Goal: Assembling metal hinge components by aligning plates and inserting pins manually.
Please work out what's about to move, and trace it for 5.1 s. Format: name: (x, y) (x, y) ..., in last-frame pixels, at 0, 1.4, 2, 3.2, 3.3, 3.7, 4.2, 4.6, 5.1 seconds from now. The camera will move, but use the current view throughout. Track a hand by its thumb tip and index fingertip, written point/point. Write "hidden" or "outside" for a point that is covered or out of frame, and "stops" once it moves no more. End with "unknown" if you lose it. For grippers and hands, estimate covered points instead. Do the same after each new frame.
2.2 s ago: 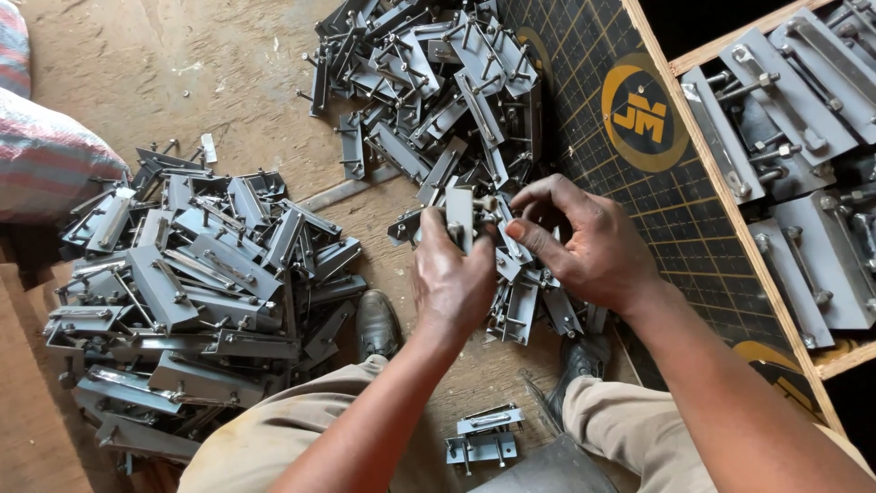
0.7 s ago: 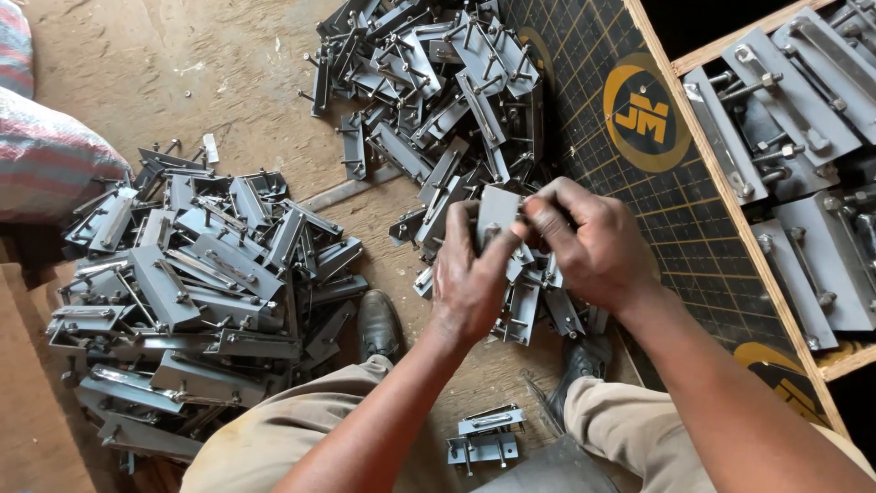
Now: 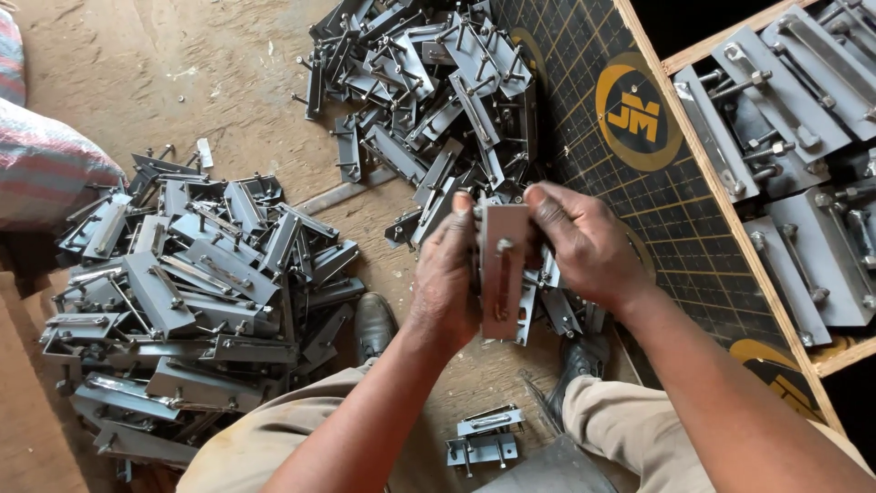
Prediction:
grey metal hinge assembly with bolts: (502, 270) (494, 273) (457, 246) (490, 275) (489, 274) (493, 277) (491, 276) (493, 278) (456, 253)
left hand: (471, 190)/(501, 220) (456, 196)/(498, 214) (407, 175)/(449, 189) (464, 194)/(493, 221) (466, 190)/(493, 222) (464, 196)/(490, 228) (460, 197)/(485, 231) (460, 201)/(484, 238) (406, 190)/(450, 204)
right hand: (537, 189)/(523, 240) (522, 209)/(520, 209) (501, 285)/(511, 262) (518, 200)/(511, 243) (518, 205)/(510, 235) (534, 199)/(517, 230) (495, 228)/(513, 209) (499, 231)/(506, 228) (507, 281)/(498, 276)

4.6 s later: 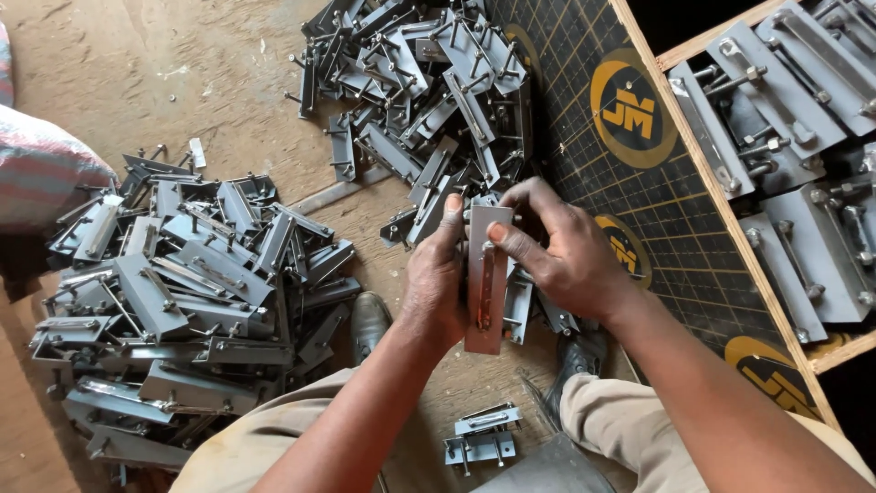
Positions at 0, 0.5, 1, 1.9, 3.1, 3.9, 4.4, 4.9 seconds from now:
grey metal hinge assembly with bolts: (487, 278) (449, 252) (450, 242) (444, 242) (442, 243) (445, 241) (443, 239) (438, 238)
left hand: (453, 200)/(478, 237) (398, 190)/(443, 203) (452, 185)/(425, 190) (464, 198)/(425, 185) (468, 210)/(425, 189) (482, 216)/(429, 165) (480, 214)/(429, 165) (471, 213)/(426, 179)
right hand: (492, 230)/(499, 227) (501, 280)/(491, 276) (494, 264)/(515, 306) (492, 268)/(478, 257) (484, 265)/(507, 309) (485, 262)/(472, 306) (476, 270)/(471, 307) (476, 257)/(466, 279)

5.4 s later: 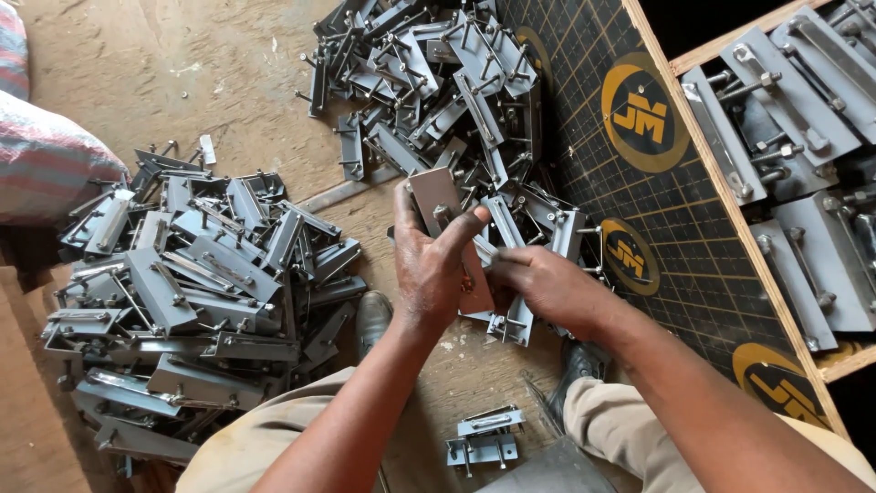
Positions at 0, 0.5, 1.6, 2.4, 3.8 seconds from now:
grey metal hinge assembly with bolts: (452, 241) (446, 241) (446, 244) (487, 271) (455, 227)
left hand: (483, 211)/(439, 184) (470, 206)/(434, 192) (474, 206)/(438, 197) (537, 271)/(517, 227) (473, 199)/(451, 185)
right hand: (477, 260)/(472, 291) (467, 248)/(479, 320) (496, 236)/(512, 326) (569, 172)/(523, 220) (459, 279)/(491, 218)

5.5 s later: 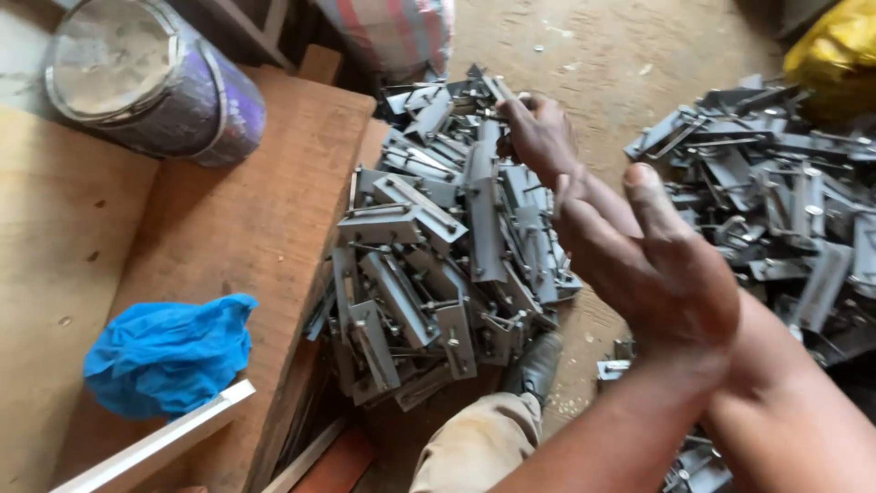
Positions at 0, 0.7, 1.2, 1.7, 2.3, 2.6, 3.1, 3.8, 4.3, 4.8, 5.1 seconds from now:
grey metal hinge assembly with bolts: hidden hidden hidden (709, 384) outside outside outside outside outside outside outside
left hand: (781, 134)/(683, 131) (702, 201)/(691, 206) (842, 275)/(808, 270) outside outside outside outside outside outside outside outside
right hand: (609, 190)/(565, 145) (653, 239)/(623, 191) (695, 368)/(689, 374) (702, 403)/(710, 397) outside outside outside outside outside outside outside

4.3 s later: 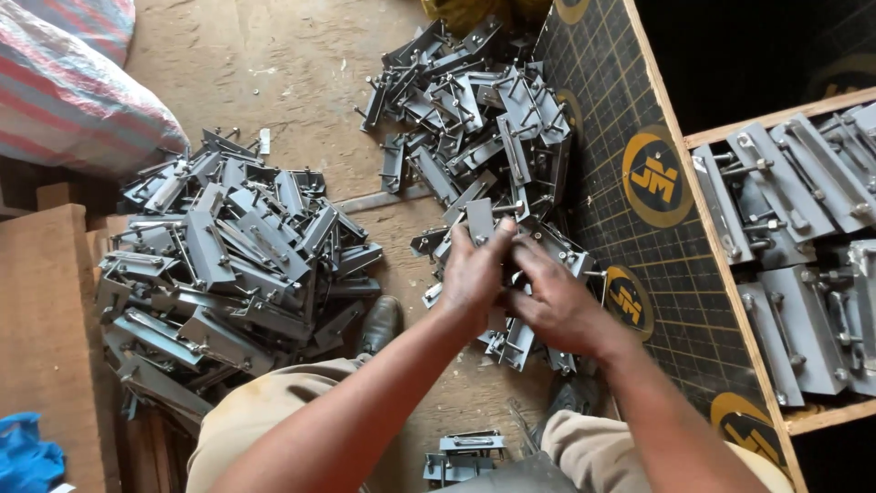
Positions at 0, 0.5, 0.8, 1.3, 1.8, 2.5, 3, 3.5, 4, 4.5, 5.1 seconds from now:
grey metal hinge assembly with bolts: (485, 253) (492, 252) (508, 262) (508, 259) (523, 281) (519, 288) (525, 273) (509, 258) stops
left hand: (521, 215)/(482, 231) (508, 214)/(501, 217) (527, 214)/(524, 223) (501, 210)/(503, 229) (503, 229)/(512, 260) (493, 243)/(511, 263) (511, 215)/(532, 244) (513, 214)/(507, 222) (515, 215)/(514, 227) (515, 214)/(517, 229) (509, 209)/(511, 224)
right hand: (506, 276)/(486, 259) (541, 240)/(549, 204) (556, 216)/(548, 226) (559, 218)/(531, 251) (569, 224)/(544, 273) (551, 240)/(531, 275) (571, 216)/(542, 260) (550, 227)/(544, 211) (564, 221)/(545, 256) (556, 222)/(539, 258) (547, 228)/(542, 241)

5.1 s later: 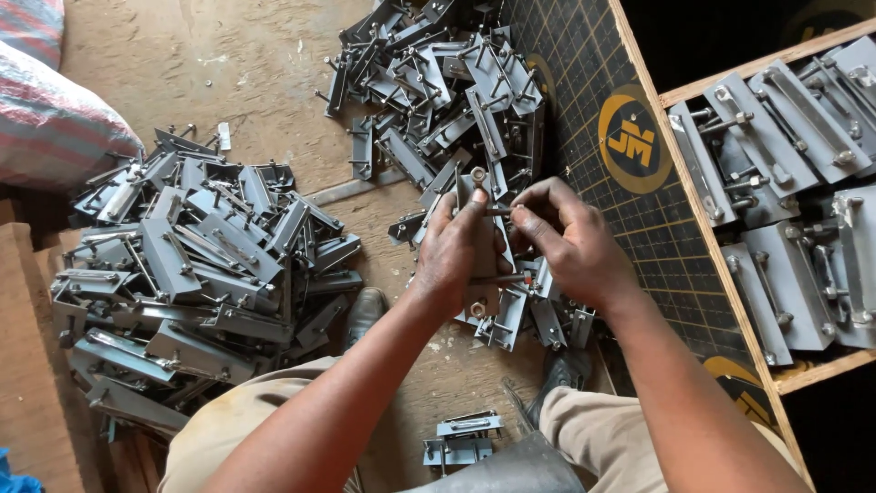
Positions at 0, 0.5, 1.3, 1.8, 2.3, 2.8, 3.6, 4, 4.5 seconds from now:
grey metal hinge assembly with bolts: (478, 244) (461, 234) (438, 235) (468, 222) (484, 218) (481, 222) (484, 218) (478, 221) (488, 225)
left hand: (480, 191)/(484, 207) (479, 198)/(464, 208) (444, 187)/(394, 188) (432, 190)/(434, 168) (457, 137)/(447, 172) (430, 143)/(432, 182) (432, 131)/(439, 176) (418, 144)/(433, 186) (440, 146)/(449, 190)
right hand: (521, 209)/(517, 222) (522, 201)/(517, 209) (506, 236)/(484, 253) (547, 201)/(511, 224) (563, 188)/(521, 214) (554, 187)/(519, 214) (561, 189)/(517, 213) (548, 193)/(510, 206) (555, 190)/(511, 217)

